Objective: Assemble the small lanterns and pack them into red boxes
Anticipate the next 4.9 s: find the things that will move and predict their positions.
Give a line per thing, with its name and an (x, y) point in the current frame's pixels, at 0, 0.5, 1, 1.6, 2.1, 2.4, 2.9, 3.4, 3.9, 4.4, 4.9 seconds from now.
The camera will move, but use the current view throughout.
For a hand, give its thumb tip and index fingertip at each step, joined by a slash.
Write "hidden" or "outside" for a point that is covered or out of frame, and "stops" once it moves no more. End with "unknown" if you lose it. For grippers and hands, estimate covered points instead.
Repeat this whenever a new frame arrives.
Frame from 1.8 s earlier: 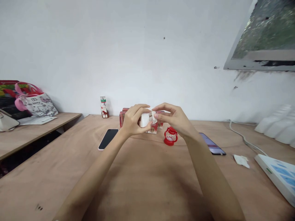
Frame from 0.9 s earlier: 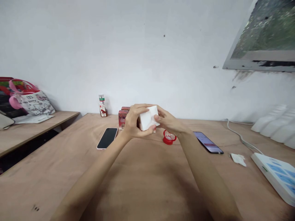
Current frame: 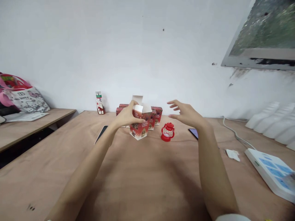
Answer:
red lantern box: (140, 125) (148, 134) (148, 136) (148, 139) (152, 140) (150, 140) (150, 141) (151, 142) (148, 144) stops
small red lantern: (168, 132) (168, 132) (161, 128) (163, 122) (161, 126) (157, 126) (156, 125) (154, 127) (147, 133) (147, 133) hidden
left hand: (146, 122)/(140, 108) (150, 140)/(148, 124) unknown
right hand: (168, 116)/(166, 105) (164, 131)/(165, 127) (165, 117)/(161, 116) (164, 117)/(165, 113) (163, 121)/(158, 118) (155, 125)/(151, 125) (154, 131)/(152, 124) (154, 134)/(151, 125) (154, 130)/(145, 131) (152, 127)/(147, 114) (153, 128)/(153, 129)

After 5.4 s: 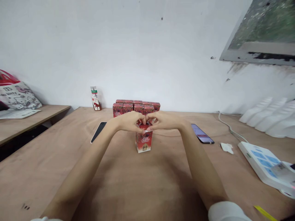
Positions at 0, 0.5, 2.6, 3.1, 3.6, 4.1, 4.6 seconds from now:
red lantern box: (144, 139) (143, 138) (158, 115) (156, 114) (156, 114) (158, 116) (158, 116)
left hand: (144, 131)/(145, 127) (143, 128)/(141, 127) (113, 118)/(111, 109) (121, 120)/(121, 114) unknown
right hand: (148, 128)/(146, 127) (146, 128)/(146, 127) (155, 118)/(159, 106) (151, 121)/(155, 114) (151, 117)/(157, 107) (140, 111)/(142, 102) (127, 111)/(129, 104)

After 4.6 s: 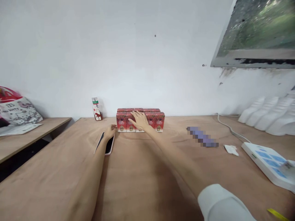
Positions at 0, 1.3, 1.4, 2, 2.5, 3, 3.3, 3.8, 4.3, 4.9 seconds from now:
red lantern box: (121, 122) (121, 122) (121, 122) (121, 122) (122, 123) (122, 138) (127, 139) (145, 147) (145, 149) (147, 146)
left hand: (115, 129)/(116, 126) (138, 114)/(136, 111) (138, 114)/(136, 111) (137, 102)/(134, 99) (118, 129)/(120, 121) (126, 149)/(124, 135) (128, 142)/(124, 134) (131, 145)/(132, 143) (132, 147)/(132, 140) (125, 148)/(128, 141)
right hand: (129, 119)/(130, 113) (144, 112)/(146, 109) unknown

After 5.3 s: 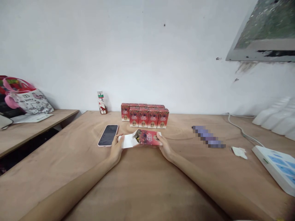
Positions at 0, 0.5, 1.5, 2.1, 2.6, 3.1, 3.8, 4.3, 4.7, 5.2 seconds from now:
red lantern box: (148, 138) (150, 140) (145, 143) (143, 144) (162, 139) (189, 117) (178, 93) (168, 94) (166, 93) (164, 98)
small gold and black lantern: hidden hidden hidden hidden (144, 138) (152, 124) (155, 124) stops
left hand: (126, 135)/(124, 136) (126, 137)/(124, 136) (129, 142)/(131, 143) (131, 148)/(130, 143) (132, 138)/(132, 133) (155, 122)/(154, 118) (156, 110)/(154, 100) (154, 108)/(147, 101) (158, 110)/(153, 113) (144, 115)/(146, 112)
right hand: (157, 133)/(153, 135) (158, 134)/(156, 134) (154, 141)/(155, 129) (150, 152)/(148, 135) (171, 143)/(164, 132) (184, 126)/(185, 124) (168, 99)/(166, 98) (153, 100)/(153, 99) (158, 96)/(155, 101) (162, 97)/(157, 102)

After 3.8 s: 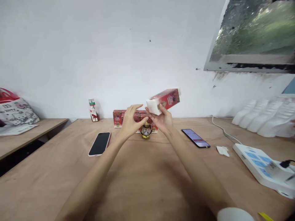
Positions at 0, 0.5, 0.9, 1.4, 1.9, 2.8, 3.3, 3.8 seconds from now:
red lantern box: (164, 101) (154, 103) (153, 102) (152, 106) (140, 111) (84, 115) (83, 131) (88, 124)
left hand: (146, 117)/(145, 108) (144, 116)/(137, 109) (147, 117)/(144, 120) (135, 122)/(137, 119) (123, 124)/(125, 119) (90, 119)/(85, 112) (94, 132)/(93, 123) (91, 126)/(86, 118)
right hand: (157, 106)/(156, 106) (143, 108)/(143, 107) (147, 104)/(146, 108) (151, 104)/(147, 109) (141, 113)/(144, 112) (143, 124)/(143, 122) (147, 137)/(141, 125) (145, 135)/(145, 127)

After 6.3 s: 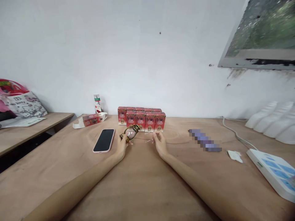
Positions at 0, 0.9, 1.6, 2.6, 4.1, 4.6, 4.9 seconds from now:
small gold and black lantern: (130, 133) (135, 141) (132, 138) (132, 137) (138, 146) (139, 147) (137, 143)
small white battery cover: hidden (139, 141) (134, 137) (134, 135) (141, 146) (142, 147) (151, 140)
left hand: (129, 132)/(125, 135) (136, 143)/(138, 134) (132, 141)/(131, 133) (133, 141)/(131, 133) (136, 145)/(140, 141) (137, 147)/(139, 143) (136, 145)/(136, 140)
right hand: (154, 133)/(153, 135) (146, 143)/(143, 143) (146, 140)/(145, 142) (155, 138)/(155, 140) (143, 144)/(142, 146) (143, 145)/(142, 148) (152, 137)/(151, 141)

